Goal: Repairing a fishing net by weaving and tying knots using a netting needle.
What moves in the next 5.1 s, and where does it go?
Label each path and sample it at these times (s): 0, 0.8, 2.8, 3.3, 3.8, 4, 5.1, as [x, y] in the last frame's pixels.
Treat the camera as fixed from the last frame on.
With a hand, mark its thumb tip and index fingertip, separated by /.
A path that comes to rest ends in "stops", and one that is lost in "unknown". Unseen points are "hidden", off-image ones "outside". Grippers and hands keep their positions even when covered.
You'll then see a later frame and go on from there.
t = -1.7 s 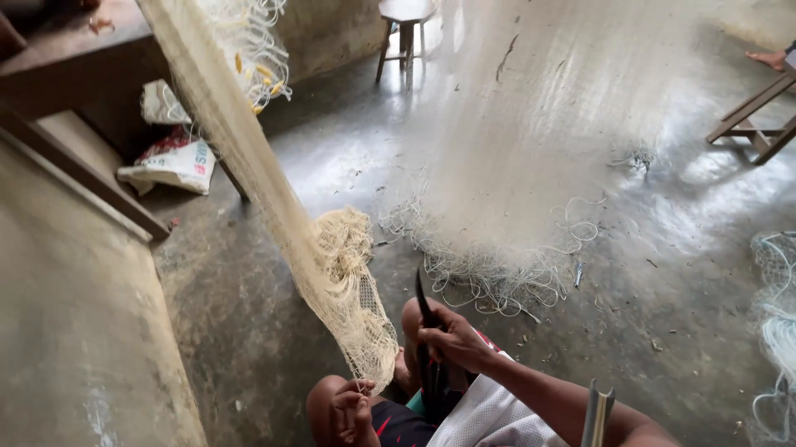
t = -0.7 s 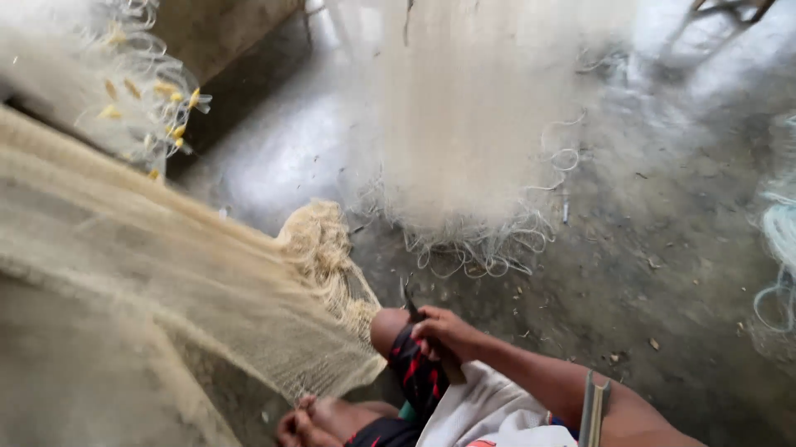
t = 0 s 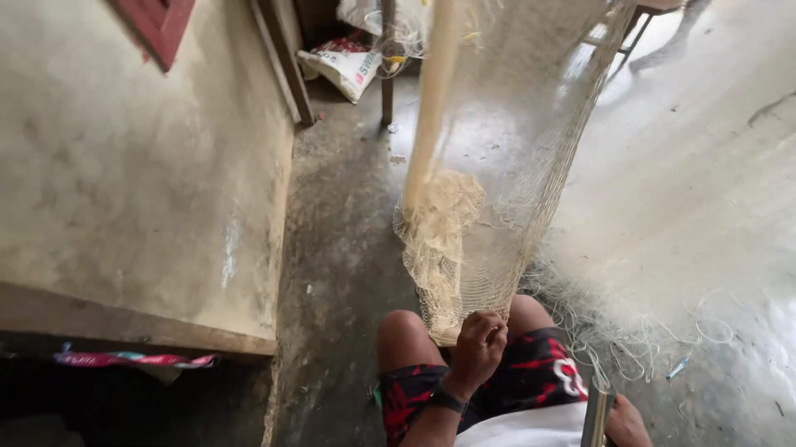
beige fishing net: [473, 199] [432, 155] hidden [522, 261] [518, 256] [512, 247] [520, 291]
curved knife with wooden handle: [559, 361] [553, 376] [567, 339] stops
left hand: [503, 329]/[502, 329] [429, 267]/[427, 264] unknown
right hand: [588, 402]/[589, 403] [544, 385]/[553, 377] unknown

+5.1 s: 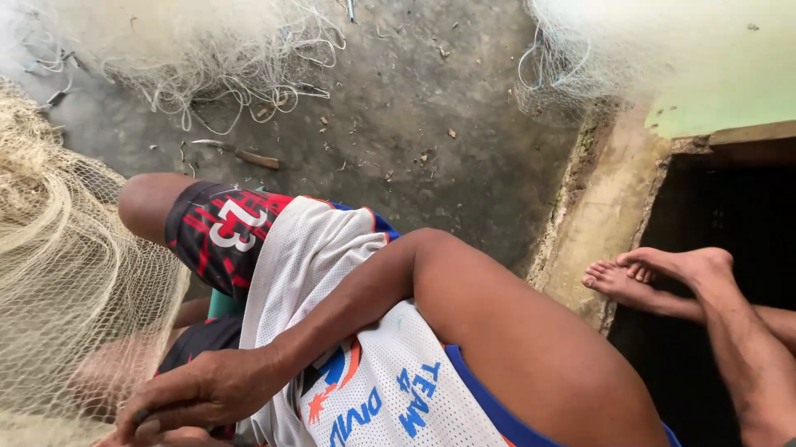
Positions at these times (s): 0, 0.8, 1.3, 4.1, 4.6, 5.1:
beige fishing net: [68, 261] outside outside hidden hidden outside
gray netting needle: hidden hidden hidden hidden outside [28, 218]
left hand: [150, 429]/[150, 430] [162, 409]/[152, 407] outside unknown
right hand: [154, 434]/[122, 440] [155, 322]/[160, 311] [123, 247]/[136, 193] outside outside [74, 249]/[57, 243]

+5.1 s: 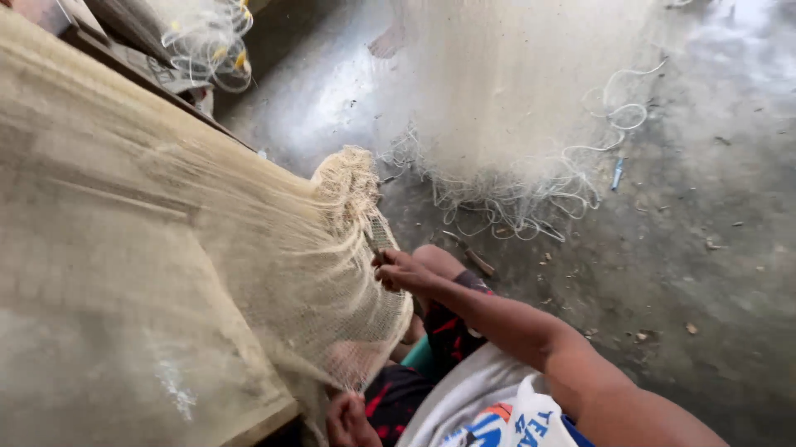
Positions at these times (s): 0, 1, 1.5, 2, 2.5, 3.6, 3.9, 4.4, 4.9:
beige fishing net: [274, 230] [357, 334] [338, 357] [337, 363] [345, 360] [342, 349] [344, 358] [352, 357] [354, 356]
gray netting needle: [373, 248] [398, 327] [398, 310] [377, 329] [382, 325] [399, 307] [402, 307] [401, 312] [392, 320]
left hand: [356, 402]/[351, 396] [377, 387]/[380, 382] [341, 408]/[339, 395] [364, 411]/[366, 407] [365, 409]/[363, 404] [315, 406]/[316, 404] [315, 407]/[321, 396] [345, 384]/[346, 382] [352, 378]/[353, 382]
right hand: [380, 274]/[374, 267] [399, 356]/[403, 358] [390, 332]/[382, 322] [373, 354]/[376, 353] [377, 347]/[379, 347] [389, 323]/[393, 327] [389, 319]/[393, 320] [388, 324]/[391, 326] [381, 336]/[386, 337]

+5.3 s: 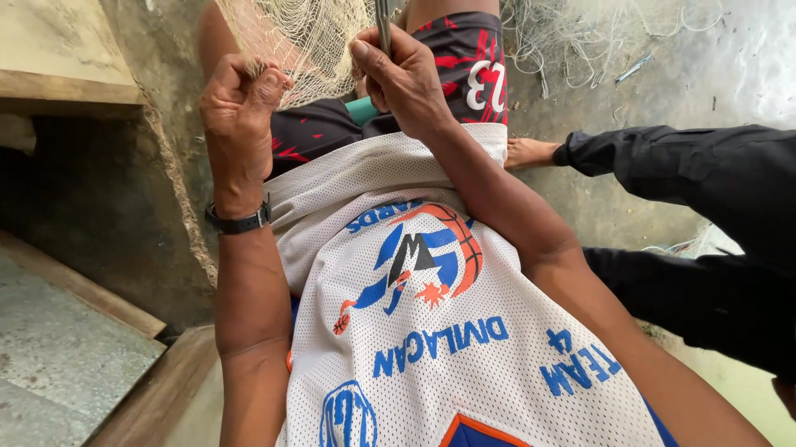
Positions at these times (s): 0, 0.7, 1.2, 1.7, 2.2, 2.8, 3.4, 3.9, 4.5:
beige fishing net: [305, 43] [313, 57] [305, 40] [309, 35] [293, 36] [296, 42] [309, 43] [319, 28] [323, 18]
gray netting needle: [383, 25] [385, 23] [386, 22] [426, 29] [328, 102] [328, 104] [306, 128] [296, 114] [286, 142]
left hand: [276, 72]/[273, 78] [326, 91]/[302, 56] [320, 79]/[297, 54] [321, 100]/[296, 73] [312, 116]/[284, 94] [322, 120]/[291, 89] [337, 132]/[305, 102] [333, 138]/[277, 85] [322, 146]/[305, 130]
right hand: [355, 45]/[357, 57] [366, 21]/[374, 57] [358, 24]/[355, 34] [403, 45]/[408, 18] [356, 108]/[337, 97] [355, 107]/[338, 95] [335, 140]/[325, 103] [329, 140]/[323, 105] [306, 155]/[296, 126]

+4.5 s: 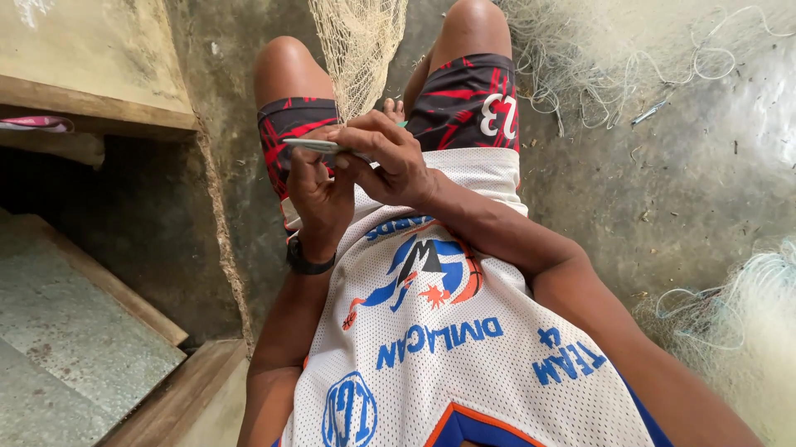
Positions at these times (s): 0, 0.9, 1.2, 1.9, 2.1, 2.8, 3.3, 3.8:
beige fishing net: [357, 52] [322, 65] [328, 126] [351, 69] [347, 66] [351, 67] stops
gray netting needle: [318, 147] [367, 88] [324, 82] [352, 106] [353, 104] [374, 120] [387, 144] [392, 141]
left hand: [349, 156]/[335, 142] [341, 141]/[328, 134] [317, 140]/[314, 138] [325, 145]/[327, 145] [320, 149]/[322, 148] [334, 150]/[329, 150] [355, 147]/[349, 144] [353, 151]/[349, 151]
right hand: [334, 159]/[328, 133] [372, 69]/[372, 72] [326, 32]/[331, 68] [360, 134]/[361, 128] [345, 133]/[341, 118] [365, 130]/[361, 127] [376, 162]/[370, 165] [378, 160]/[373, 146]

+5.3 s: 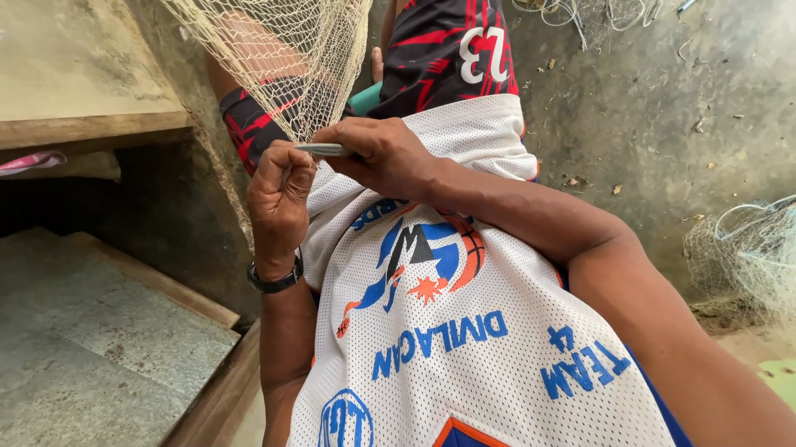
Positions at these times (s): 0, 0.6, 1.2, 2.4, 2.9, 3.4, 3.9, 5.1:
beige fishing net: [286, 56] [286, 60] [306, 25] [290, 24] [280, 33] [289, 41] [288, 38] [294, 49]
gray netting needle: [326, 149] [341, 153] [350, 117] [234, 409] [219, 409] [202, 410] [183, 411] [320, 150]
left hand: [311, 164]/[308, 169] [310, 158]/[306, 159] [321, 107]/[319, 97] [290, 130]/[293, 127] [279, 142]/[279, 138] [285, 146]/[284, 139] [306, 152]/[305, 148] [310, 167]/[307, 160]
right hand: [326, 153]/[305, 140] [334, 162]/[324, 155] [341, 141]/[337, 143] [272, 363]/[221, 371] [239, 437]/[211, 431] [246, 443]/[225, 436] [266, 353]/[210, 364] [349, 143]/[337, 144]

